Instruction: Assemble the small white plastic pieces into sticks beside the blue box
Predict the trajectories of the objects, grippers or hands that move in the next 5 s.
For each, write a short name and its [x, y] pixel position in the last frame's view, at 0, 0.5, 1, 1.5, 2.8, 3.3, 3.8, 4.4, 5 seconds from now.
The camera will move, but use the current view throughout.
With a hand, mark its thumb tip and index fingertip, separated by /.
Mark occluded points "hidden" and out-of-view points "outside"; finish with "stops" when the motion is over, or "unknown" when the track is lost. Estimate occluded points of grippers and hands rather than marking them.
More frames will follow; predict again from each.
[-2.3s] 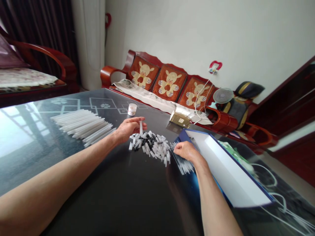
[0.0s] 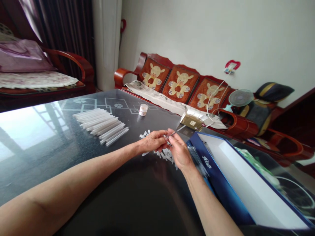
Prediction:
translucent white pen barrel: [157, 140] [160, 139] [157, 137] [146, 127] [155, 136] stops
thin pen refill: [176, 132] [170, 138] hidden hidden hidden hidden hidden hidden hidden
left hand: [171, 139]/[173, 138] [167, 141]/[170, 138] [163, 139]/[169, 132] [153, 127]/[158, 121] [161, 139]/[164, 138] [160, 141]/[164, 140] [159, 141]/[164, 142] [161, 140]/[164, 140] [162, 140]/[164, 139]
right hand: [172, 135]/[170, 130] [181, 133]/[182, 133] [170, 137]/[168, 135] [151, 151]/[146, 148] [168, 140]/[167, 137] [167, 141]/[166, 138] [166, 142]/[165, 139] [170, 140]/[169, 136] [167, 140]/[167, 137]

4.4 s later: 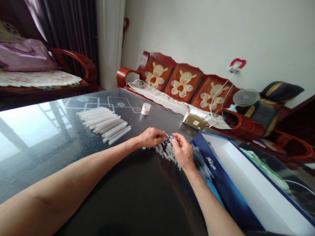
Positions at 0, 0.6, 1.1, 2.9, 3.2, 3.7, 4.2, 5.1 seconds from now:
right hand: [173, 140]/[172, 135] [170, 139]/[170, 136] [169, 140]/[169, 138] [172, 139]/[171, 143] stops

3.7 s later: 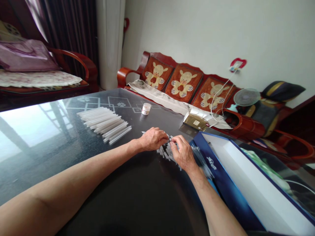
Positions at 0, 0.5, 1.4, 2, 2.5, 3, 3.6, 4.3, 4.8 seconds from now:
translucent white pen barrel: [162, 138] [162, 138] [163, 138] [170, 137] [161, 126] [152, 123] [165, 133] [165, 136] [164, 138]
translucent pen cap: hidden hidden hidden hidden hidden [161, 145] [176, 135] [172, 136] [170, 140]
left hand: [168, 140]/[168, 141] [168, 140]/[167, 141] [167, 141]/[167, 141] [167, 140]/[165, 138] [165, 122]/[164, 128] [153, 125]/[156, 125] [166, 133]/[168, 131] [166, 138]/[166, 140] [165, 140]/[160, 141]
right hand: [173, 143]/[171, 143] [172, 142]/[170, 143] [171, 140]/[169, 143] [180, 134]/[178, 135] [168, 140]/[167, 138] [162, 146]/[163, 148] [177, 138]/[175, 132] [175, 137]/[177, 135] [172, 139]/[173, 137]

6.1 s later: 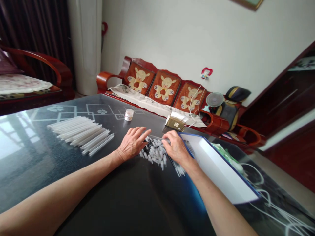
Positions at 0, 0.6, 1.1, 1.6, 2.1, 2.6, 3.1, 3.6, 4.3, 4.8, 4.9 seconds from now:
translucent white pen barrel: hidden hidden hidden hidden [105, 139] [127, 139] [135, 134] [140, 139] [139, 142] [137, 142] [137, 143]
left hand: [146, 141]/[150, 132] [141, 140]/[146, 136] [140, 143]/[143, 141] [107, 141]/[106, 145] [111, 140]/[108, 141] [126, 136]/[130, 132] [131, 136]/[131, 134] [144, 139]/[145, 135] [150, 147]/[151, 142] stops

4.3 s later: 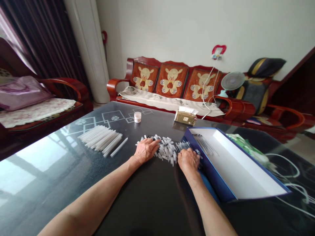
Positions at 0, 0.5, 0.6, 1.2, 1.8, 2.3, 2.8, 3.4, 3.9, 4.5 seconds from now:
thin pen refill: hidden [181, 143] [177, 140] [173, 141] [168, 142] hidden hidden hidden hidden hidden
right hand: [180, 153]/[180, 156] [180, 140]/[180, 139] [177, 139]/[178, 136] [171, 140]/[169, 140] [164, 142]/[162, 142] [172, 139]/[173, 140] [165, 147]/[163, 147] [163, 153]/[163, 153] [165, 142]/[167, 140] [163, 143]/[164, 141]

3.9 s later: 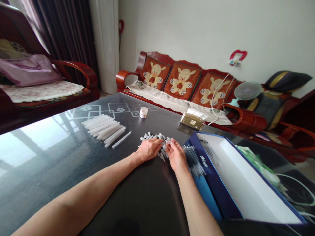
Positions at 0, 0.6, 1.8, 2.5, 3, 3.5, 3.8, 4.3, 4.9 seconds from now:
translucent white pen barrel: [152, 144] [152, 144] [146, 136] [145, 140] [151, 143] stops
small pen tip: hidden hidden hidden [160, 142] [166, 144] stops
left hand: [162, 145]/[164, 141] [163, 145]/[163, 145] [153, 133]/[153, 131] [156, 137]/[156, 135] [162, 145]/[164, 142] [163, 146]/[165, 143] stops
right hand: [171, 142]/[172, 140] [168, 143]/[169, 141] [159, 147]/[157, 145] [162, 141]/[162, 141] [168, 144]/[168, 142] [168, 144]/[167, 142] [168, 144]/[167, 143] [167, 145]/[166, 142] [169, 144]/[166, 147]

